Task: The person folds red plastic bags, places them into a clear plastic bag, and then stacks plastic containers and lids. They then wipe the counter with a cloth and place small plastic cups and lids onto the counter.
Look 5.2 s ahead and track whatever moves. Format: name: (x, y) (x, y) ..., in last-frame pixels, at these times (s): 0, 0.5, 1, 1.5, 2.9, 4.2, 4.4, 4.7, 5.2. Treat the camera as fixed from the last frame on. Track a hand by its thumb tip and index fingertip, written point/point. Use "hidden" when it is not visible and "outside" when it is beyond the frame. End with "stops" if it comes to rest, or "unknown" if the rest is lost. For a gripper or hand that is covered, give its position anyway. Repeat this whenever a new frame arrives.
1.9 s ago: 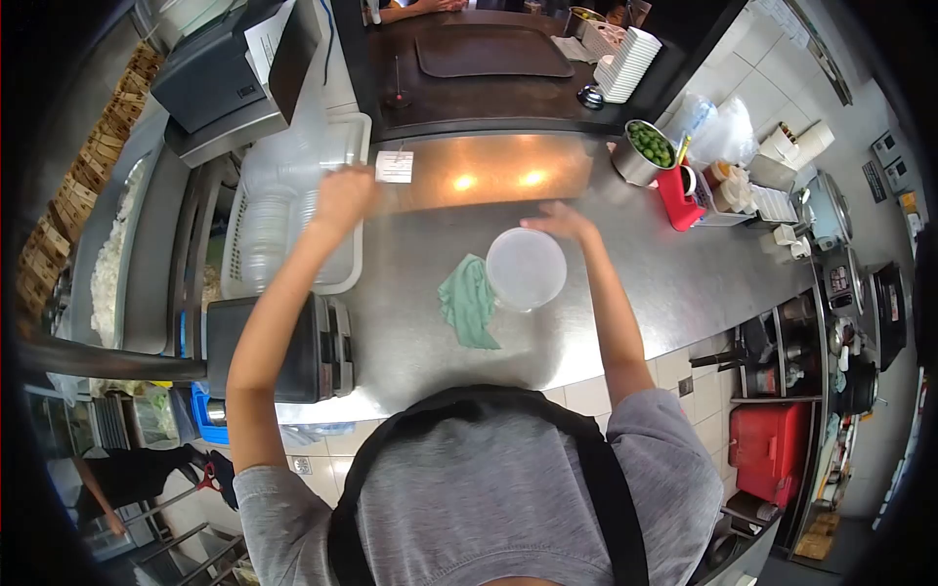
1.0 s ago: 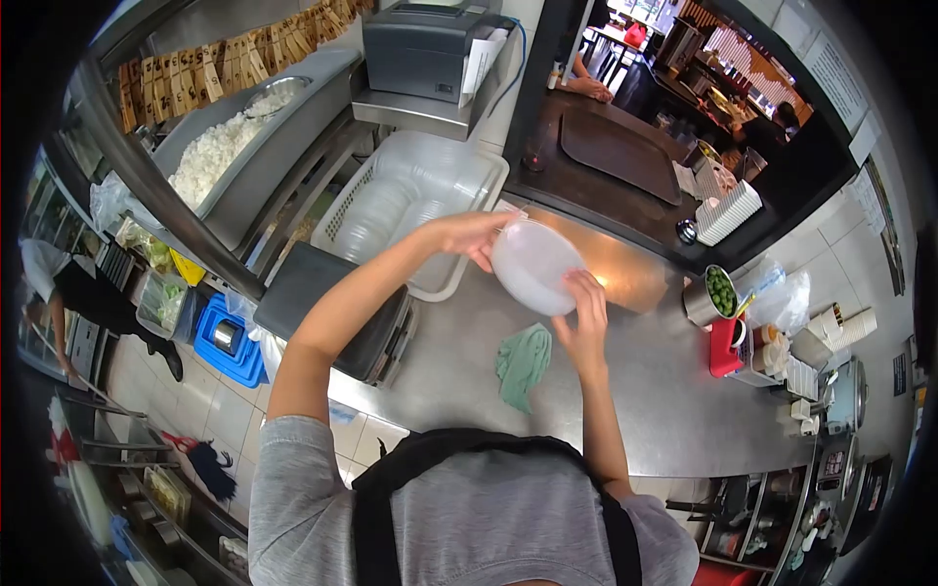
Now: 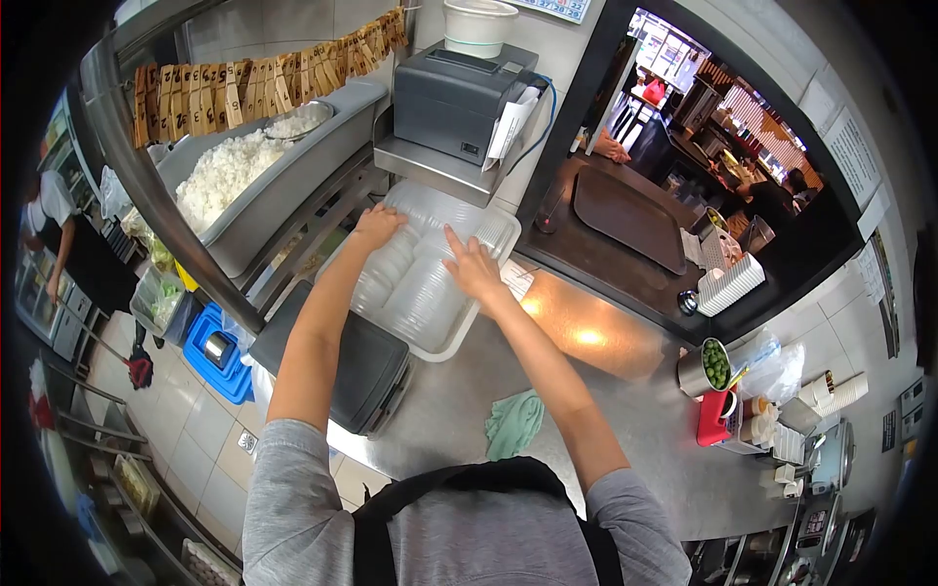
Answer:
green cloth: (514, 423) (514, 423) (512, 392) (683, 492) (638, 487) (715, 469) (714, 459) stops
left hand: (398, 227)/(402, 223) (402, 264)/(409, 241) (418, 461)/(452, 430) (550, 513)/(565, 489) outside (717, 481)/(725, 465) (716, 470)/(723, 455) stops
right hand: (447, 262)/(449, 225) (491, 382)/(503, 352) (497, 409)/(519, 387) (688, 485)/(698, 483) (627, 493)/(639, 476) (811, 446)/(808, 441) (812, 401)/(814, 397) (789, 389)/(796, 379) (802, 380)/(809, 369)

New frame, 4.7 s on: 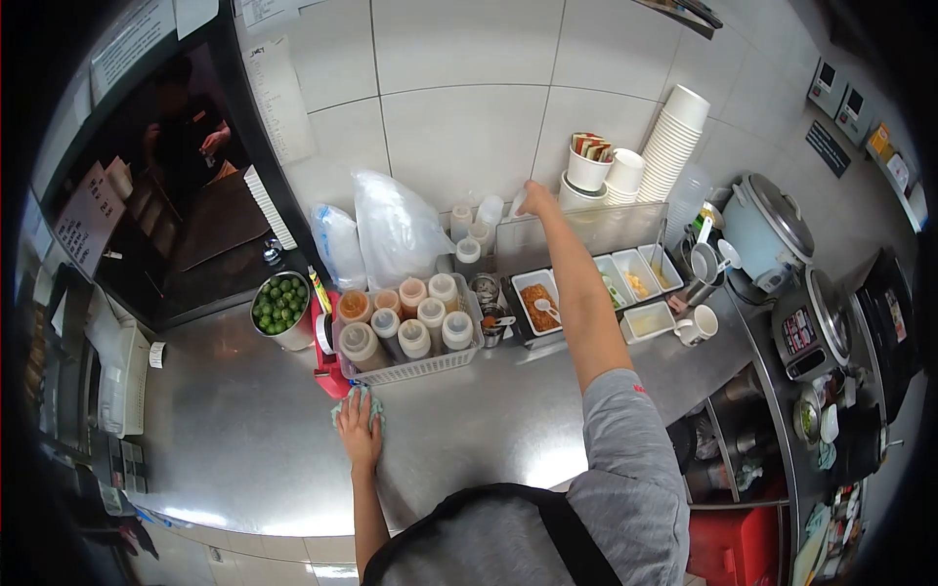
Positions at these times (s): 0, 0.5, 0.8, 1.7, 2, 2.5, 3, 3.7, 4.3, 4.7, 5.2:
small clear plastic cup: (519, 204) (524, 176) (445, 362) (439, 464) (441, 465) (445, 471) (441, 454) (440, 467) (426, 452) (431, 456) (440, 465)
left hand: (376, 418)/(367, 394) (376, 418)/(366, 395) (420, 432)/(405, 405) (430, 456)/(435, 454) (437, 459)/(445, 459) (436, 459)/(447, 462) (422, 455)/(434, 451) (432, 455)/(440, 456) (410, 444)/(420, 446) (414, 446)/(424, 449) (427, 452)/(435, 452)
right hand: (519, 215)/(528, 191) (519, 187)/(528, 163) (442, 386)/(446, 348) (438, 476)/(440, 455) (445, 479)/(445, 460) (449, 479)/(438, 456) (433, 473)/(446, 436) (442, 472)/(434, 455) (423, 468)/(427, 435) (435, 471)/(431, 442) (440, 474)/(432, 449)

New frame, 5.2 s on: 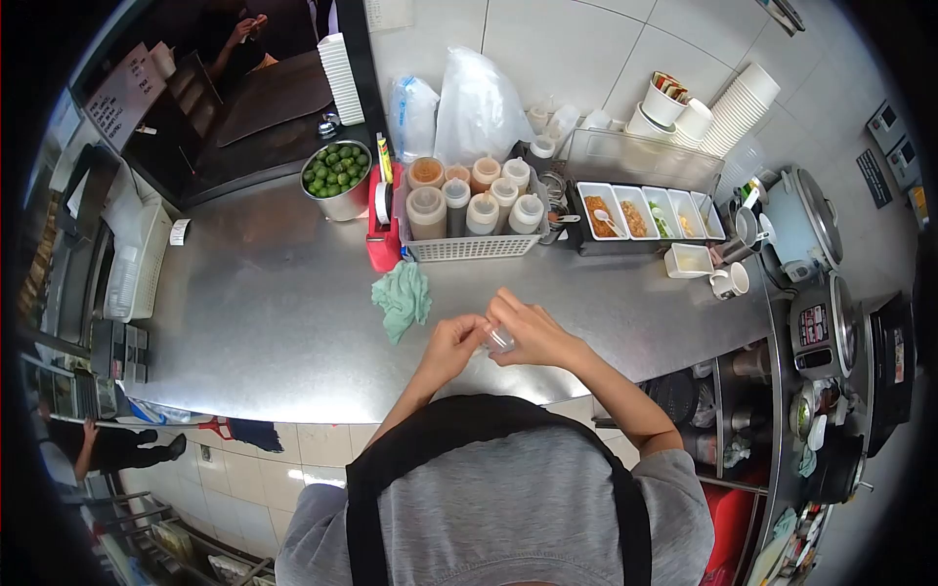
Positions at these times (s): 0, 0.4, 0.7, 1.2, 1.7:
small clear plastic cup: (500, 338) (493, 302) (489, 300) (502, 313) (465, 306)
small clear plastic cup: hidden hidden (480, 314) (451, 326) (429, 305)
left hand: (485, 326)/(491, 328) (473, 309)/(478, 306) (470, 305)/(474, 303) (450, 317)/(456, 320) (316, 272)/(319, 267)
right hand: (496, 350)/(497, 319) (486, 327)/(497, 301) (487, 324)/(494, 306) (503, 321)/(505, 296) (372, 347)/(363, 328)

